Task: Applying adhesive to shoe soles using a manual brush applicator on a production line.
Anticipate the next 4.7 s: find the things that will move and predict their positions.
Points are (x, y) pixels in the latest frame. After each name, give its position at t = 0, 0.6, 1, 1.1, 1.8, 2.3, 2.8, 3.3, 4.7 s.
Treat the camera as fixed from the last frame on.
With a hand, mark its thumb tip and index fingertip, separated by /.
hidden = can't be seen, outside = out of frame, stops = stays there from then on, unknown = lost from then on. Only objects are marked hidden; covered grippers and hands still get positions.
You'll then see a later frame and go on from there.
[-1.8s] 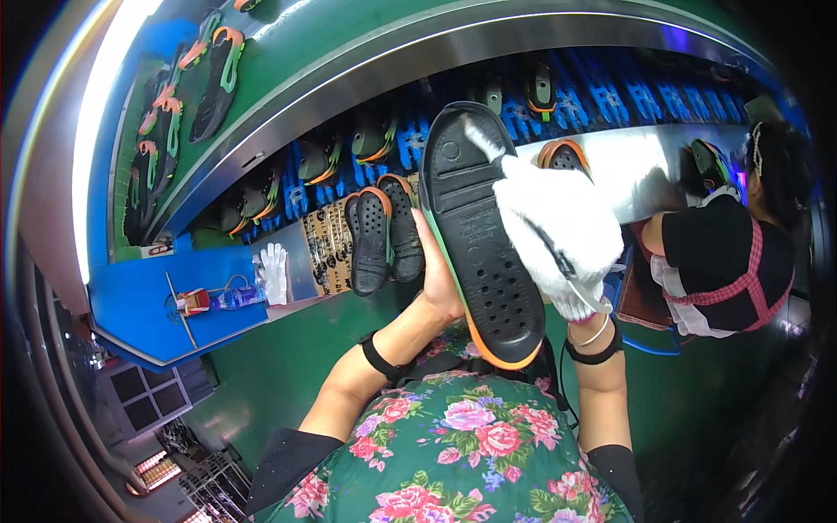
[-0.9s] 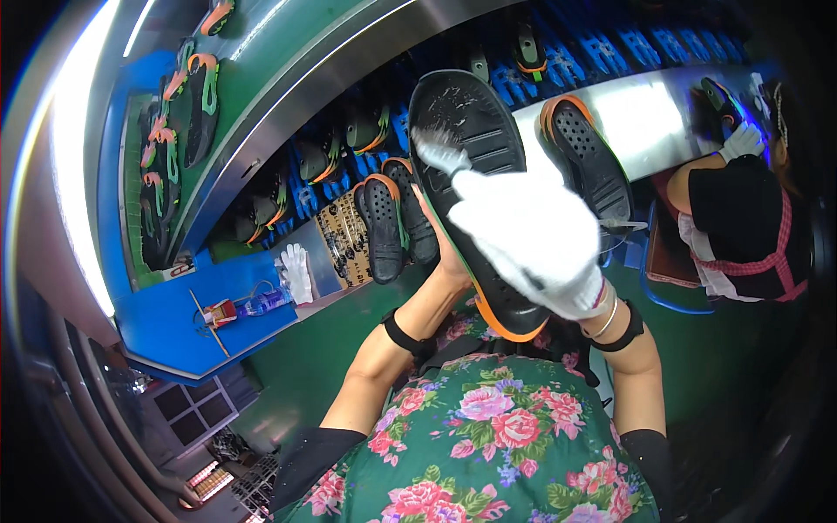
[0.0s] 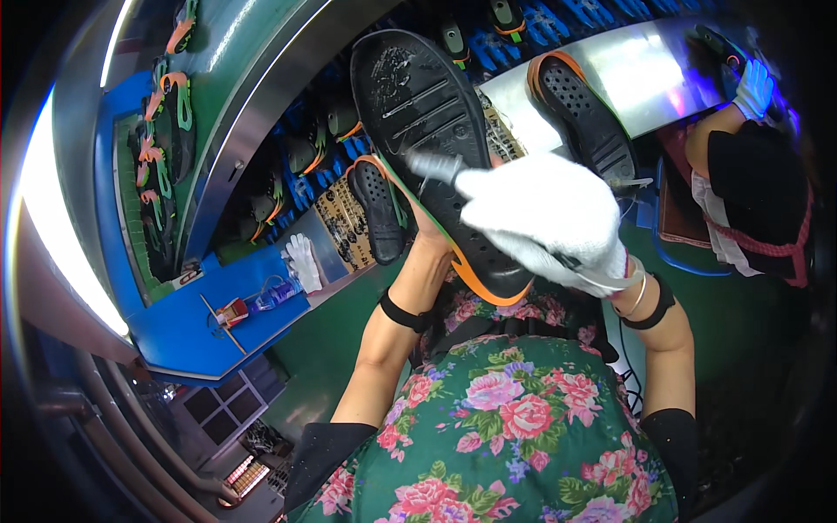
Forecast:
adhesive brush applicator: (464, 179) (452, 218) (469, 197) (466, 203) (468, 232) (475, 242) (477, 252) (471, 250) (487, 278)
black sole with orange-green trim: (442, 167) (417, 149) (405, 139) (405, 136) (381, 138) (368, 141) (379, 138) (392, 133) (500, 144)
left hand: (381, 157)/(479, 136) (348, 154)/(464, 126) (326, 151)/(438, 105) (321, 152)/(435, 103) (315, 148)/(426, 121) (351, 146)/(425, 133) (334, 142)/(427, 123) (299, 165)/(430, 110) (388, 80)/(508, 94)
right hand: (488, 237)/(464, 212) (490, 247)/(473, 230) (501, 241)/(483, 225) (496, 256)/(475, 238) (497, 266)/(488, 251) (504, 276)/(492, 261) (500, 292)/(482, 279) (497, 289)/(485, 275) (517, 301)/(498, 292)

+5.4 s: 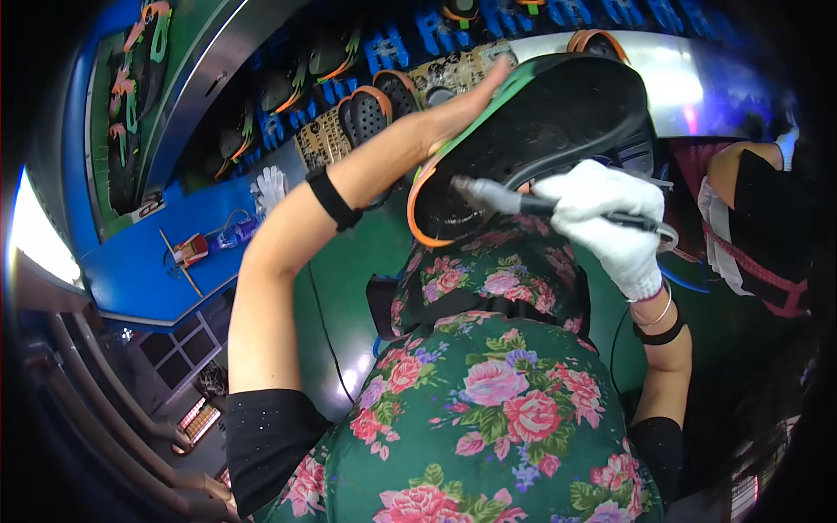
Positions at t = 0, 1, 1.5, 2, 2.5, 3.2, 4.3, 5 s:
adhesive brush applicator: (526, 204) (622, 163) (642, 62) (581, 97) (597, 119) (581, 131) (570, 178) (571, 187)
black sole with orange-green trim: (530, 137) (574, 112) (588, 111) (577, 99) (557, 74) (549, 48) (548, 57) (583, 81)
left hand: (506, 52)/(540, 93) (484, 131)/(578, 124) (500, 118)/(588, 128) (514, 107)/(590, 132) (488, 78)/(587, 97) (466, 47)/(593, 55) (437, 35)/(576, 36) (480, 24)/(605, 75)
right hand: (557, 222)/(551, 210) (624, 220)/(638, 203) (624, 166)/(624, 120) (580, 192)/(597, 147) (600, 198)/(612, 162) (597, 205)/(591, 171) (575, 229)/(577, 215) (584, 240)/(581, 224)

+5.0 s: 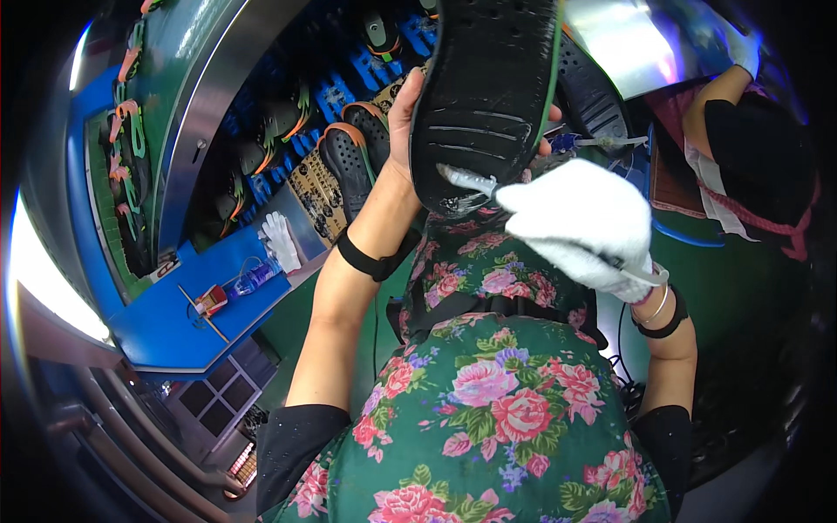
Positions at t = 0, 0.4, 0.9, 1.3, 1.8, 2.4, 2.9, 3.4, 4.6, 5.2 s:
adhesive brush applicator: (500, 192) (487, 199) (587, 28) (531, 228) (473, 170) (496, 163) (577, 101) (542, 95) (490, 132) (513, 119)
black sole with orange-green trim: (484, 85) (521, 85) (523, 114) (391, 97) (168, 116) (152, 106) (135, 95) stops
black sole with orange-green trim: hidden hidden hidden hidden hidden hidden (288, 115) (493, 185) (486, 144) (486, 129)
left hand: (383, 62)/(524, 65) (427, 57)/(496, 68) (464, 97)/(548, 119) (312, 145)/(429, 89) (151, 172)/(175, 112) unknown
right hand: (527, 239)/(513, 226) (519, 254)/(506, 238) (599, 78)/(590, 56) (551, 251)/(551, 235) (485, 174)/(476, 154) (510, 170)/(506, 149) (588, 109)/(584, 97) (564, 121)/(557, 88) (521, 208)/(507, 169) (532, 217)/(514, 171)

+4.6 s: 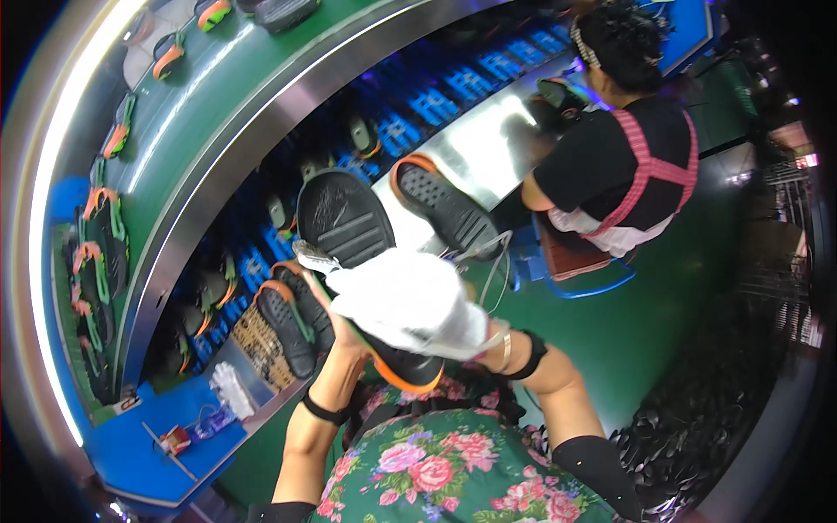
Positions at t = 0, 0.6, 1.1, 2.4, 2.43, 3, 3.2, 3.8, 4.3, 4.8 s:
adhesive brush applicator: (337, 271) (352, 260) (350, 301) (381, 310) (385, 306) (392, 313) (393, 314) (390, 311) (400, 296) (420, 282)
black sole with orange-green trim: (366, 277) (359, 267) (344, 263) (319, 240) (319, 239) (316, 234) (314, 230) (316, 217) (330, 213) (322, 205)
left hand: (300, 286)/(337, 254) (332, 264)/(372, 252) (300, 263)/(377, 242) (248, 252)/(346, 206) (247, 252)/(347, 206) (262, 243)/(350, 211) (274, 240)/(346, 210) (259, 244)/(349, 199) (250, 243)/(352, 192) (281, 215)/(361, 183)
right hand: (367, 305)/(346, 286) (380, 309)/(356, 287) (382, 326)/(362, 314) (411, 333)/(400, 320) (413, 329)/(404, 316) (420, 338)/(406, 326) (420, 339)/(408, 324) (417, 345)/(399, 336) (430, 325)/(419, 309) (442, 307)/(440, 296)

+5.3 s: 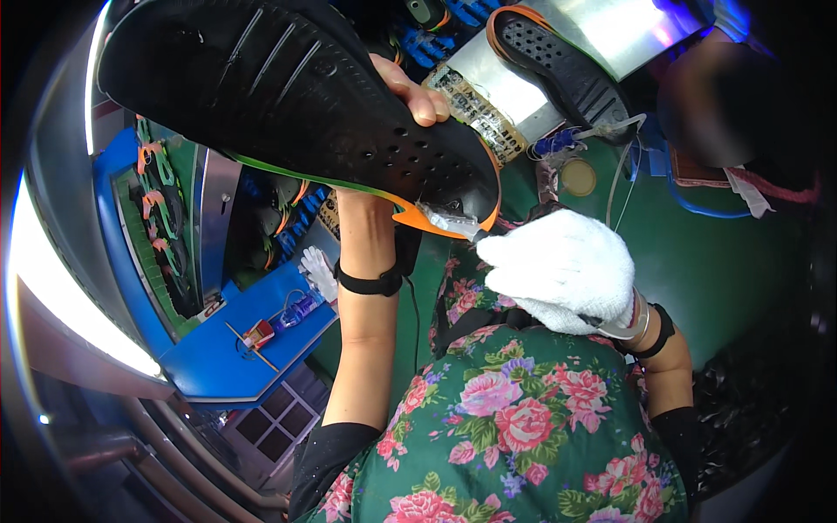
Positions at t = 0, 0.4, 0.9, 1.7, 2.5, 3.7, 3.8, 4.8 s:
adhesive brush applicator: (481, 237) (491, 233) (487, 260) (482, 261) (497, 181) (426, 67) (429, 63) (446, 127)
black sole with orange-green trim: (314, 115) (399, 111) (462, 122) (512, 161) (485, 140) (469, 119) (470, 120) (404, 102)
left hand: (308, 128)/(391, 77) (288, 131)/(431, 70) (339, 87)/(494, 69) (496, 89)/(526, 120) (445, 152)/(491, 146) (420, 152)/(499, 117) (422, 150)/(501, 117) (359, 127)/(444, 55)
right hand: (512, 280)/(493, 278) (514, 281)/(493, 269) (515, 299)/(492, 288) (521, 282)/(498, 279) (518, 220)/(497, 191) (493, 160)/(432, 124) (494, 149)/(435, 112) (498, 190)/(462, 163)

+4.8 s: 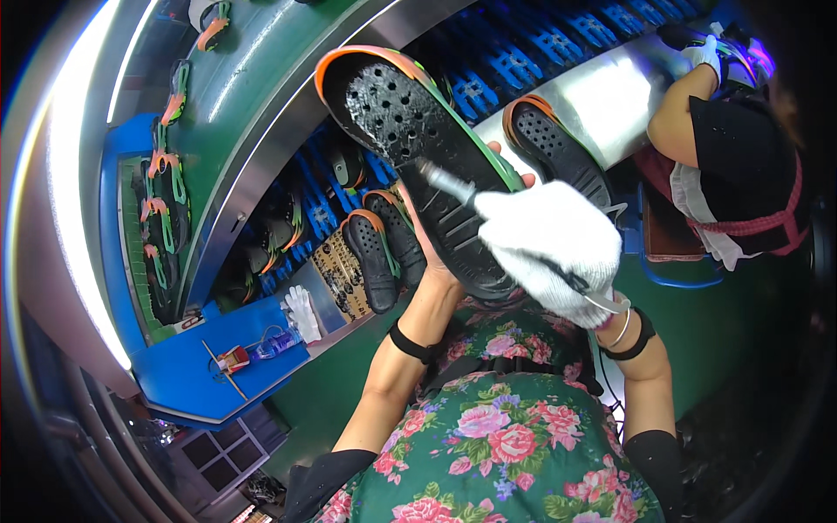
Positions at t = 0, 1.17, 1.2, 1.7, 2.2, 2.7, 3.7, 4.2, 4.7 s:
adhesive brush applicator: (476, 199) (481, 271) (481, 275) (489, 276) (503, 266) (470, 311) (459, 296) (506, 235) (493, 237)
black sole with orange-green trim: (432, 170) (447, 149) (446, 151) (481, 176) (526, 189) (515, 176) (432, 170) (210, 171) (157, 167)
left hand: (389, 183)/(472, 136) (372, 157)/(484, 117) (375, 155)/(491, 121) (400, 153)/(520, 155) (463, 160)/(496, 163) (435, 151)/(491, 148) (398, 167)/(471, 154) (181, 231)/(230, 122) (215, 113)/(254, 85)
right hand: (506, 253)/(486, 229) (508, 302)/(495, 290) (507, 312)/(492, 298) (519, 307)/(508, 294) (528, 311)/(508, 305) (506, 337)/(491, 328) (489, 306)/(475, 300) (527, 240)/(516, 218) (505, 238)/(498, 221)

